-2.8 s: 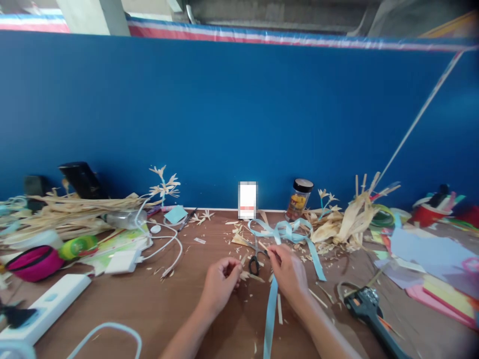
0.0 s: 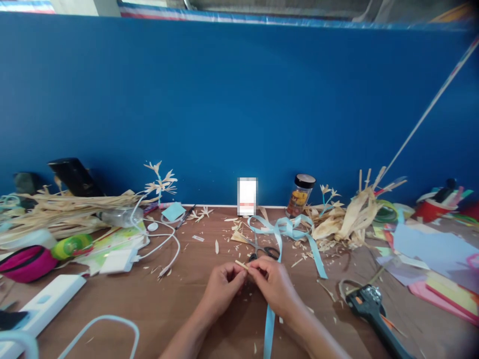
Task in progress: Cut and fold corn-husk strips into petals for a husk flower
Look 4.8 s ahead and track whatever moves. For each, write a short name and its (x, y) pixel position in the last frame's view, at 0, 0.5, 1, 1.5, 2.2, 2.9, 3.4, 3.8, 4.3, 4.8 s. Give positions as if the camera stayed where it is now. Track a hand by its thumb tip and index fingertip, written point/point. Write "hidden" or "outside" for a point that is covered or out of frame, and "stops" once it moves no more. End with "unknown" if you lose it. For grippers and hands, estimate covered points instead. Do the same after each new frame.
thin wooden stick: (247, 267) (254, 257) (253, 257) (242, 266) (241, 265) (265, 249) (245, 264) (244, 265) (257, 262) (259, 262)
corn-husk petal: (244, 270) (244, 261) (243, 260) (246, 268) (246, 263) (248, 266) (245, 269) (247, 270) (246, 271) (250, 264)
right hand: (252, 266)/(245, 272) (262, 257)/(256, 252) (260, 263)/(253, 248) (252, 269)/(244, 273) (252, 267)/(247, 249) (267, 253)/(261, 257) (249, 268)/(243, 260) (253, 265)/(247, 276) (253, 269)/(250, 268) (252, 271)/(251, 265)

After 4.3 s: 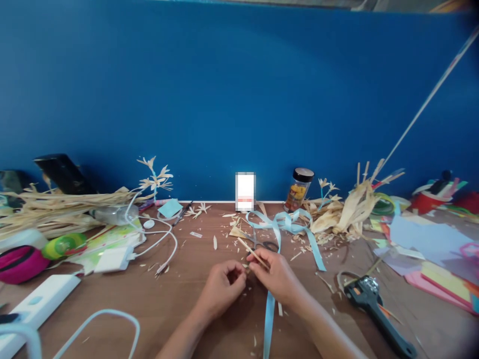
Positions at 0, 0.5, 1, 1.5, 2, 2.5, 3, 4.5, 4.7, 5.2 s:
thin wooden stick: (257, 256) (259, 256) (258, 256) (246, 260) (243, 264) (244, 260) (243, 261) (259, 245) stops
corn-husk petal: (245, 266) (249, 259) (250, 260) (245, 263) (244, 267) (244, 265) (243, 263) (203, 248) stops
left hand: (246, 274)/(247, 281) (249, 269)/(250, 266) (249, 268)/(250, 266) (244, 262)/(245, 267) (248, 266)/(248, 272) (247, 267)/(246, 273) (246, 264)/(245, 270) (208, 248)/(209, 242) (204, 249)/(207, 245) (216, 251)/(220, 246)
right hand: (253, 263)/(249, 263) (252, 266)/(250, 260) (251, 264)/(251, 255) (252, 259)/(246, 249) (249, 264)/(241, 270) (253, 260)/(244, 263) (249, 262)/(243, 258) (266, 246)/(259, 248) stops

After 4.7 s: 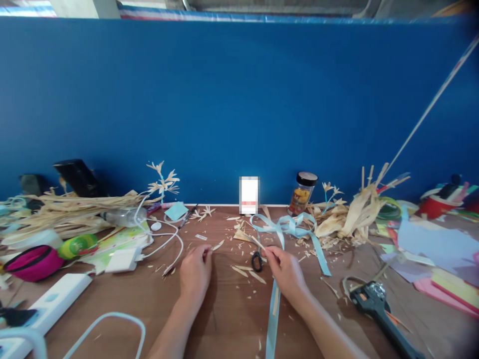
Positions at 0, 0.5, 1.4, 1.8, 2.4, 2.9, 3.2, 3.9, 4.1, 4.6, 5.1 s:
thin wooden stick: (263, 248) (263, 248) (261, 251) (257, 251) (247, 261) (247, 263) (246, 264) (248, 262) (248, 262) (246, 262) (272, 243)
corn-husk petal: (239, 271) (239, 271) (240, 270) (245, 259) (251, 259) (251, 261) (249, 268) (251, 268) (251, 267) (253, 261) (252, 260)
left hand: (209, 251)/(211, 248) (220, 253)/(224, 249) (237, 269)/(242, 271) (241, 263)/(246, 258) (248, 265)/(247, 267) (250, 270)/(250, 280) (250, 272)/(248, 285) (251, 271)/(249, 289) (252, 272)/(251, 288) (250, 269)/(248, 285) (249, 268)/(252, 280)
right hand: (268, 251)/(261, 253) (269, 251)/(262, 253) (268, 252)/(261, 256) (264, 255)/(257, 253) (254, 262)/(251, 269) (255, 264)/(249, 268) (253, 264)/(247, 270) (252, 265)/(245, 268) (256, 260)/(250, 267) (252, 264)/(246, 261) (273, 244)/(266, 249)

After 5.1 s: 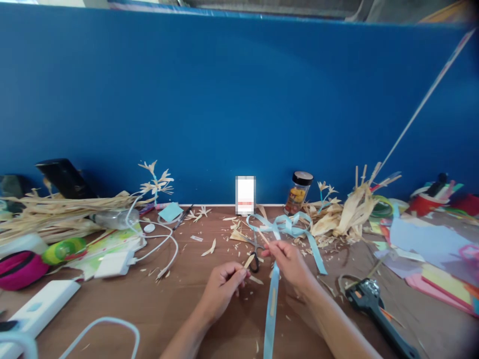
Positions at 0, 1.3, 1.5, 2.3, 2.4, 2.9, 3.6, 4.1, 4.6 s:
thin wooden stick: (268, 243) (241, 268) (242, 267) (262, 248) (252, 256) (244, 270) (243, 266) (247, 262) (258, 250)
corn-husk petal: (249, 261) (244, 265) (245, 264) (243, 257) (239, 256) (246, 272) (245, 260) (246, 269) (205, 250)
left hand: (245, 270)/(249, 281) (245, 268)/(242, 269) (246, 269)/(243, 273) (242, 265)/(244, 272) (241, 263)/(242, 271) (247, 273)/(247, 283) (244, 268)/(242, 278) (247, 272)/(245, 284) (206, 253)/(209, 246)
right hand: (269, 244)/(262, 249) (246, 271)/(243, 267) (247, 270)/(240, 268) (265, 250)/(260, 242) (258, 258)/(253, 253) (248, 270)/(246, 284) (248, 266)/(244, 267) (255, 259)/(251, 269) (263, 251)/(258, 257)

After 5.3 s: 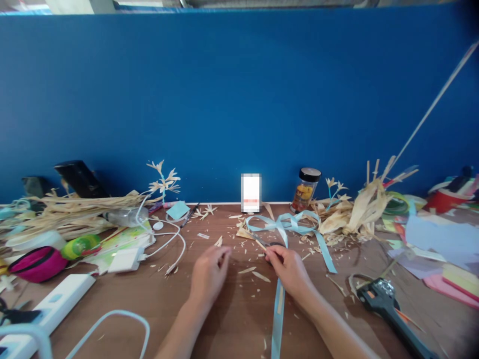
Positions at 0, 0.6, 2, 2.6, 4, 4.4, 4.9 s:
thin wooden stick: (266, 250) (265, 251) (253, 265) (271, 246) (270, 253) (263, 262) (263, 251)
corn-husk petal: (248, 270) (251, 271) (253, 266) (253, 256) (258, 269) (250, 262) (245, 254)
left hand: (229, 256)/(233, 252) (244, 269)/(247, 276) (256, 268)/(255, 274) (254, 265)/(252, 272) (257, 270)/(256, 277) (254, 264)/(252, 269) (249, 261)/(247, 261)
right hand: (271, 249)/(266, 257) (270, 251)/(265, 258) (258, 267)/(250, 268) (274, 248)/(267, 243) (264, 261)/(261, 257) (256, 275)/(253, 265) (264, 253)/(256, 251)

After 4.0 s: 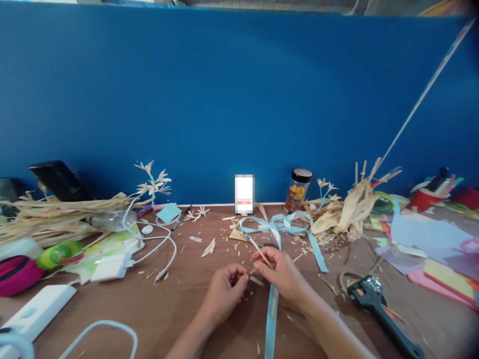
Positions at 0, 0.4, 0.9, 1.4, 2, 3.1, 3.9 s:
thin wooden stick: (263, 255) (256, 265) (256, 254) (245, 266) (245, 267) (245, 266) (258, 255)
corn-husk petal: (251, 272) (243, 265) (238, 257) (247, 268) (249, 267) (248, 269) (250, 271)
left hand: (251, 273)/(249, 280) (247, 268)/(245, 272) (242, 264)/(240, 265) (248, 271)/(248, 275) (249, 272)/(247, 283) stops
right hand: (257, 263)/(254, 260) (249, 278)/(246, 268) (257, 256)/(250, 253) (250, 268)/(245, 276) (249, 269)/(244, 274) (249, 267)/(245, 275) (254, 260)/(251, 259)

